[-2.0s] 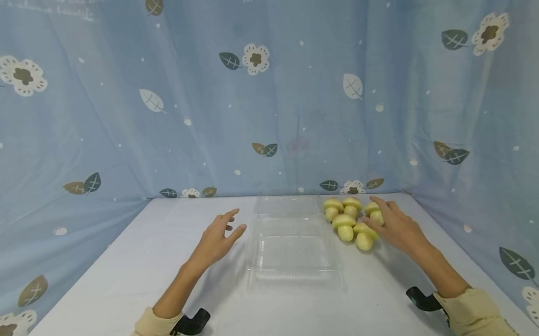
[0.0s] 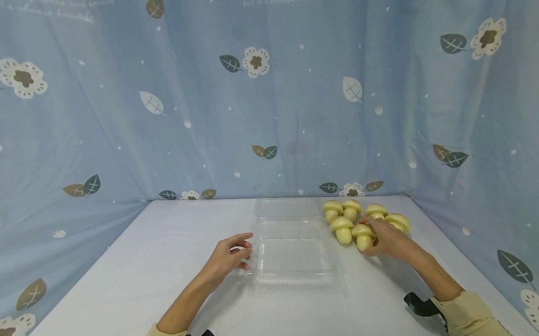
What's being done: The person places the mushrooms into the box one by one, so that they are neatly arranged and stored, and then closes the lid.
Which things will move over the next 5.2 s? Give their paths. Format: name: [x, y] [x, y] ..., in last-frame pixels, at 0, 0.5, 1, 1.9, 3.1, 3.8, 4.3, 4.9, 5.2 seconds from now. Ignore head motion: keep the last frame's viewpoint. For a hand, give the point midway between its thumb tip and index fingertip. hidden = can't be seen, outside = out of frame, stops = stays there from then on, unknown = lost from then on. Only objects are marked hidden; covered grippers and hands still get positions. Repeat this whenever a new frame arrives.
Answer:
pale yellow mushroom: [364, 236] [364, 236] [367, 230] [351, 220] [307, 211] [284, 222] [271, 230] [266, 234] [266, 232]
right hand: [360, 240] [360, 239] [364, 233] [350, 223] [303, 214] [278, 227] [267, 235] [262, 239] [262, 238]

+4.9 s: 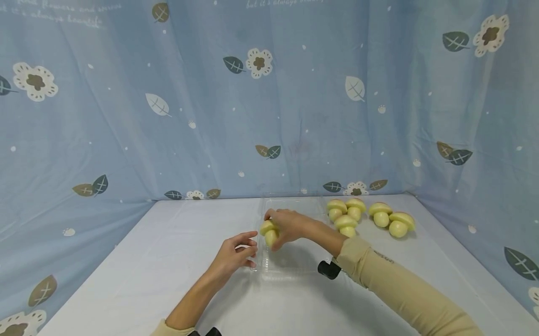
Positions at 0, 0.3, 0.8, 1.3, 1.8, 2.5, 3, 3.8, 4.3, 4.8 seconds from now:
right hand: [266, 237] [266, 236] [267, 237] [268, 236] [269, 237] [270, 236] [276, 231] [320, 210] [333, 213] [344, 211]

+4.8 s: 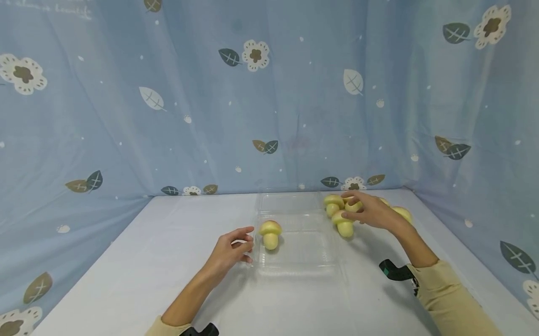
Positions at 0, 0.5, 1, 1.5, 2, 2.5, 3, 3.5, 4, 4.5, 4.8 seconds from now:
pale yellow mushroom: [344, 223] [344, 223] [344, 223] [344, 223] [345, 223] [345, 222] [346, 217] [344, 213] [339, 211] [330, 209] [322, 209]
right hand: [342, 207] [344, 212] [341, 218] [341, 221] [341, 222] [342, 222] [343, 218] [341, 213] [337, 212] [328, 212] [320, 212]

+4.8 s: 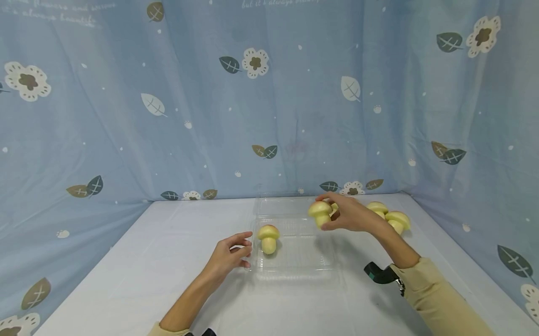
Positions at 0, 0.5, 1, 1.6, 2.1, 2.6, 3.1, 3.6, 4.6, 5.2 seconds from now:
pale yellow mushroom: [321, 213] [309, 217] [300, 222] [295, 228] [291, 232] [292, 235] stops
right hand: [319, 215] [306, 220] [297, 225] [290, 231] [286, 235] [287, 237] [290, 238] [292, 237] [308, 217] [332, 215]

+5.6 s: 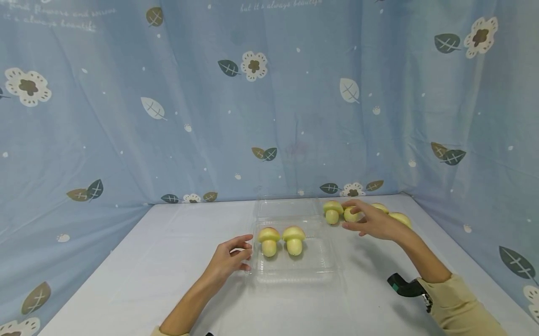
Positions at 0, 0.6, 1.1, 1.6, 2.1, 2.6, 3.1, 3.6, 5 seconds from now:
right hand: [342, 216] [353, 211] [365, 208] [379, 209] [389, 211] [393, 217] [394, 220] [396, 222] [398, 220]

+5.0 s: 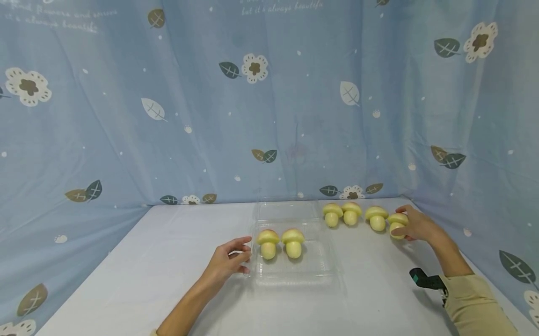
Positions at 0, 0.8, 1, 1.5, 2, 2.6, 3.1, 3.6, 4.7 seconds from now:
pale yellow mushroom: [398, 225] [396, 218] [394, 216] [385, 212] [375, 211] [358, 214] [342, 217] [328, 223] [313, 236]
right hand: [398, 223] [395, 217] [393, 215] [382, 211] [372, 211] [355, 215] [338, 218] [323, 225] [307, 239]

